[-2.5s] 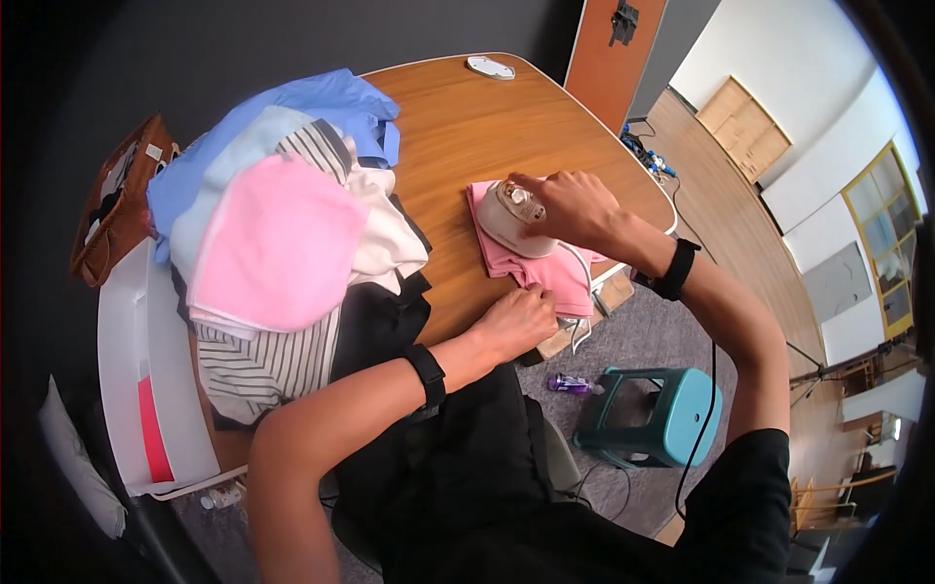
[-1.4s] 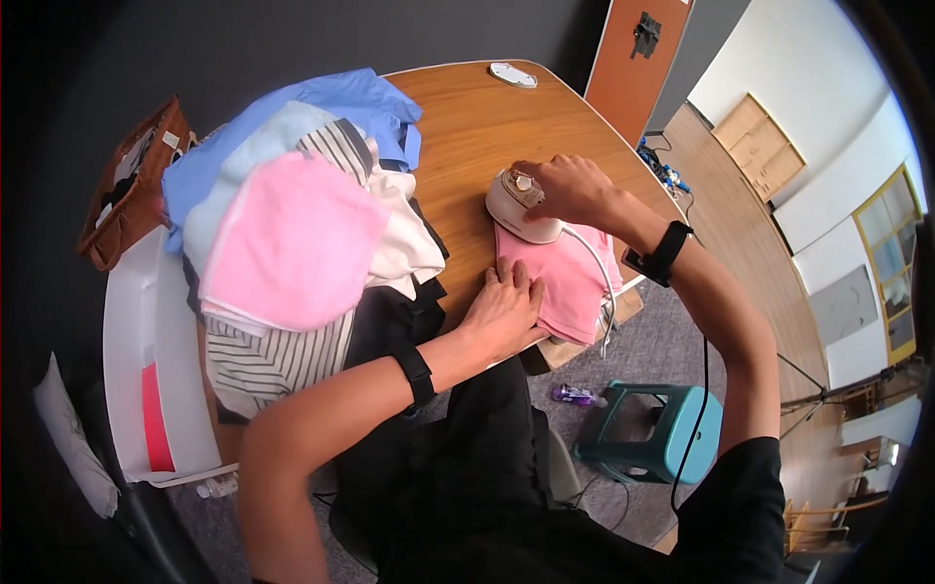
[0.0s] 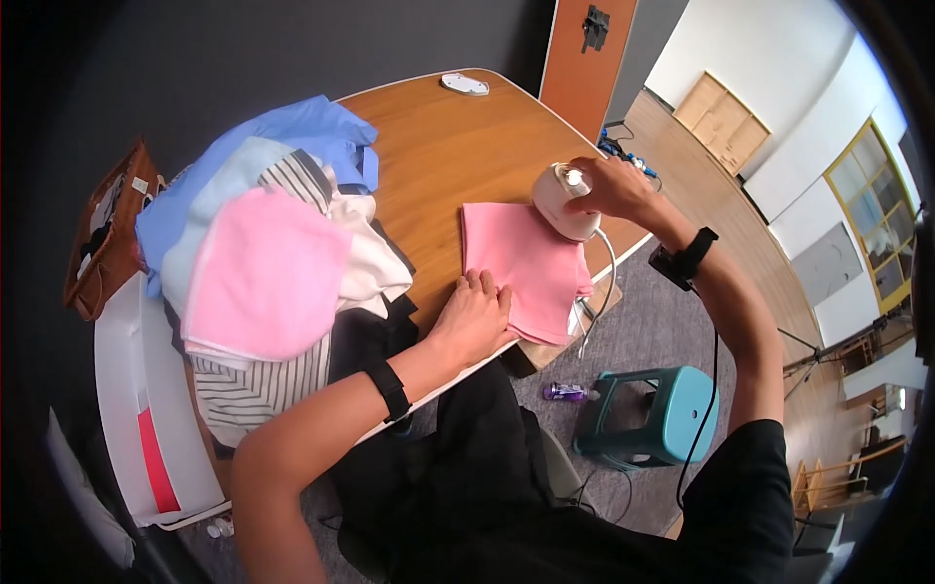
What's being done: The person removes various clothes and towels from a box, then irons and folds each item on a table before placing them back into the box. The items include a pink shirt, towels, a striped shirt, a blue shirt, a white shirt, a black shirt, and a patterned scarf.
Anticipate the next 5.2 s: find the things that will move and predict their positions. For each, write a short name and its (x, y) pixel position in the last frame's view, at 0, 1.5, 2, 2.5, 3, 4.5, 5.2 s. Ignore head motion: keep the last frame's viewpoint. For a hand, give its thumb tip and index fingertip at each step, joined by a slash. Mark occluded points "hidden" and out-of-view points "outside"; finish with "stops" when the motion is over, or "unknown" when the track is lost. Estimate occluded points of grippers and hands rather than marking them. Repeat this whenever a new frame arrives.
small cream handheld iron: (565, 201) (601, 195) stops
folded pink shirt: (523, 269) (113, 436) (87, 385) (147, 380) (148, 353) (128, 354) (128, 355)
left hand: (512, 333)/(499, 283) (67, 415)/(79, 379) (63, 354)/(67, 344) (136, 394)/(139, 398) (122, 348)/(113, 349) (150, 388)/(142, 378) (218, 245)/(217, 249)
right hand: (573, 210)/(570, 165) (493, 260)/(486, 235) (467, 293)/(459, 272) (461, 299)/(453, 280) (461, 302)/(451, 287) (457, 311)/(448, 307) (471, 315)/(463, 300)

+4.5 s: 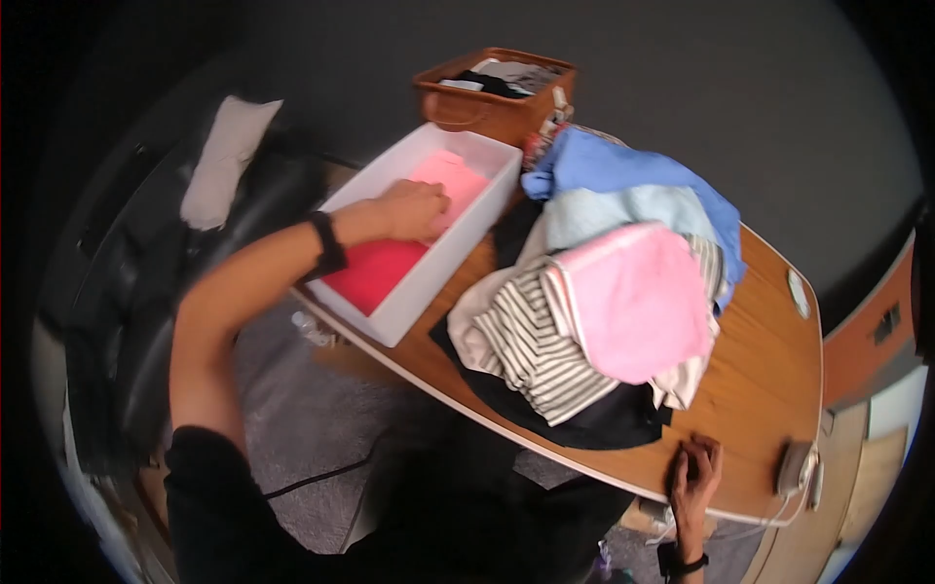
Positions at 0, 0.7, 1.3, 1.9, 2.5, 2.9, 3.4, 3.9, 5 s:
folded pink shirt: (447, 185) (483, 209) stops
pink towel with stripes: (631, 299) (683, 318) (766, 430) (760, 463) (766, 456) (790, 427) (839, 371) (808, 387) (759, 421)
left hand: (439, 228)/(437, 212) (675, 269)/(659, 261) (802, 397)/(791, 395) (728, 483)/(763, 435) (746, 444)/(743, 450) (805, 364)/(800, 363) (870, 266)/(867, 267) (852, 280)/(848, 275) (689, 423)/(719, 427)
right hand: (689, 455)/(688, 447) (695, 468)/(703, 455) (760, 462)/(760, 460) (744, 503)/(739, 488) (714, 506)/(761, 482) (816, 449)/(818, 435) (891, 378)/(889, 361) (841, 390)/(829, 388) (753, 496)/(760, 483)

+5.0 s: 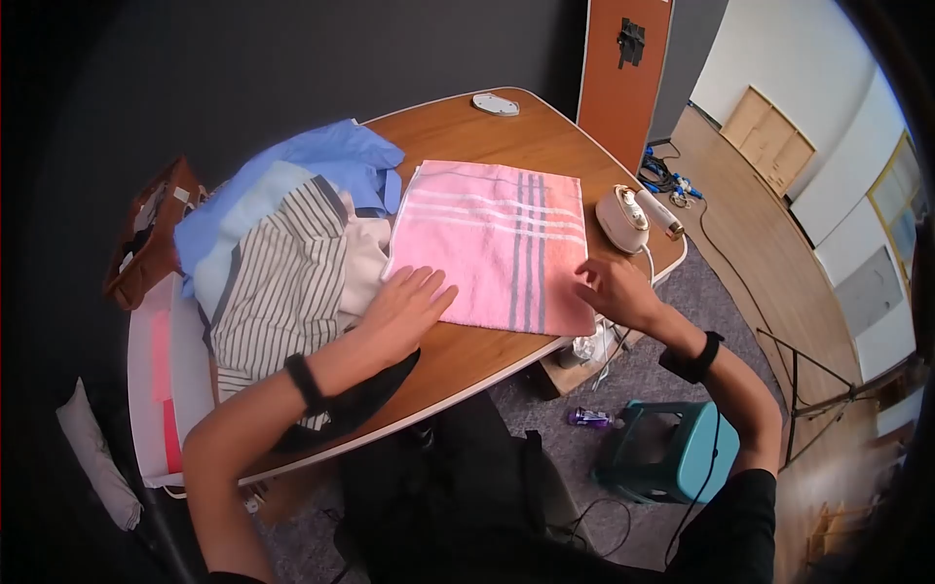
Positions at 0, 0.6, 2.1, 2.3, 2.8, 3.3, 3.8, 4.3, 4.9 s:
pink towel with stripes: (489, 245) (511, 243) (499, 260) (502, 263) (498, 268) (500, 269) (499, 270) (506, 269) (509, 274)
left hand: (424, 316)/(454, 290) (456, 292)/(465, 279) (415, 328)/(410, 316) (414, 325)/(413, 317) (403, 350)/(416, 347) (424, 326)/(416, 335) (409, 341)/(414, 351) (421, 334)/(426, 346) (418, 346)/(415, 360)
right hand: (581, 292)/(580, 275) (585, 300)/(590, 278) (599, 303)/(615, 275) (598, 304)/(615, 279) (603, 299)/(610, 275) (590, 295)/(606, 267) (591, 293)/(610, 263) (615, 310)/(620, 304) (631, 304)/(634, 308)

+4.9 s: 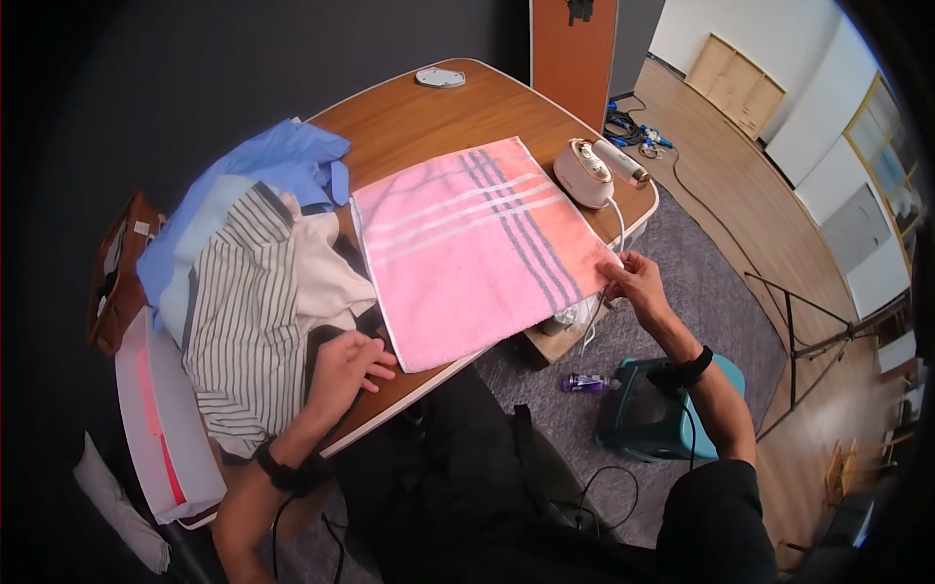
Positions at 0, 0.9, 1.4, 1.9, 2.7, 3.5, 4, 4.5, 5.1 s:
small cream handheld iron: (583, 174) (583, 174) (610, 158) (620, 155) stops
pink towel with stripes: (467, 248) (455, 256) (481, 227) (496, 227) (480, 236) (476, 230) (480, 227) (492, 209) (477, 208)
left hand: (378, 338)/(378, 352) (495, 337)/(493, 291) (565, 298)/(574, 249) (518, 277)/(512, 259) (411, 192)/(406, 196) (468, 215)/(457, 187) (477, 245)/(464, 202) (449, 190)/(456, 148) (471, 286)/(451, 239)
right hand: (602, 262)/(607, 266) (606, 149)/(611, 127) (626, 150)/(614, 129) (571, 173)/(570, 166) (458, 159)/(452, 145) (455, 181)/(449, 161) (554, 203)/(560, 170) (552, 214)/(563, 183) (552, 222)/(572, 202)

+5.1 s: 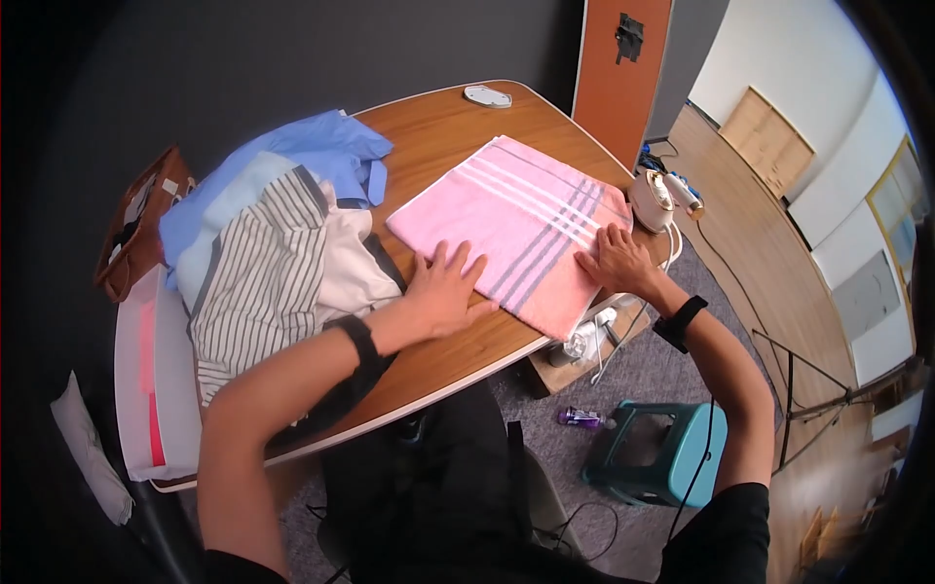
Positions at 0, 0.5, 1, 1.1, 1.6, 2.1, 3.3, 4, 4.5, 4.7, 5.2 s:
small cream handheld iron: (652, 200) (650, 200) (635, 232) (613, 240) (577, 266) (656, 202) (632, 209) (517, 255) (614, 195) (626, 188) (513, 244)
pink towel with stripes: (514, 231) (498, 230) (498, 230) (498, 230) (498, 230) (498, 230) (498, 225) (474, 217) (496, 219) (498, 224) (488, 219)
left hand: (493, 305)/(480, 257) (512, 378)/(555, 325) (503, 371)/(540, 314) (501, 372)/(541, 320) (491, 376)/(535, 341) (488, 376)/(538, 341) (494, 381)/(539, 340) (499, 371)/(509, 313) (490, 374)/(511, 320) (491, 372)/(520, 321) (498, 344)/(498, 299)
right hand: (578, 256)/(600, 239) (656, 206)/(667, 179) (663, 232)/(669, 202) (645, 245)/(650, 212) (597, 269)/(605, 239) (666, 208)/(674, 182) (629, 217)/(649, 192) (520, 271)/(539, 230) (611, 199)/(628, 180) (624, 193)/(638, 172) (516, 260)/(533, 220)

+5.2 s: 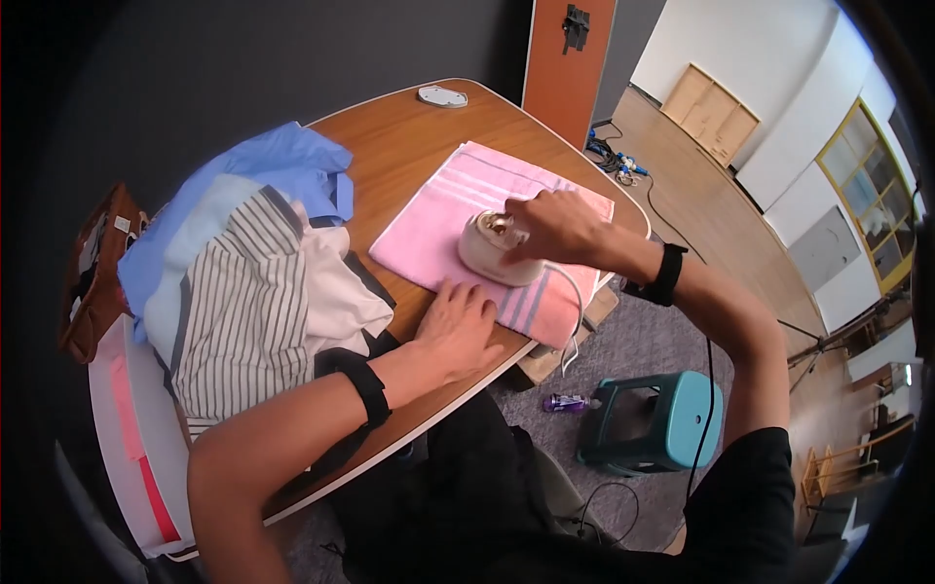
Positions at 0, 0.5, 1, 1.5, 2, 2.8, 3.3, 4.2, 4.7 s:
small cream handheld iron: (500, 247) (557, 180) (606, 172) (481, 246) (561, 178) (659, 211) (661, 221) (586, 239) (632, 193)
pink towel with stripes: (485, 226) (489, 234) (504, 245) (487, 284) (489, 251) (527, 249) (540, 221) (522, 242) (533, 247)
left hand: (499, 348)/(492, 304) (495, 358)/(483, 309) (498, 380)/(497, 323) (494, 387)/(494, 321) (486, 395)/(493, 325) (551, 281)/(528, 230) (580, 300)/(571, 247) (543, 327)/(556, 299) (521, 336)/(551, 310)
right hand: (508, 262)/(518, 221) (557, 186)/(569, 159) (607, 181)/(620, 158) (494, 264)/(494, 216) (562, 186)/(575, 161) (661, 219)/(678, 202) (666, 232)/(680, 211) (593, 254)/(604, 221) (629, 202)/(644, 181)

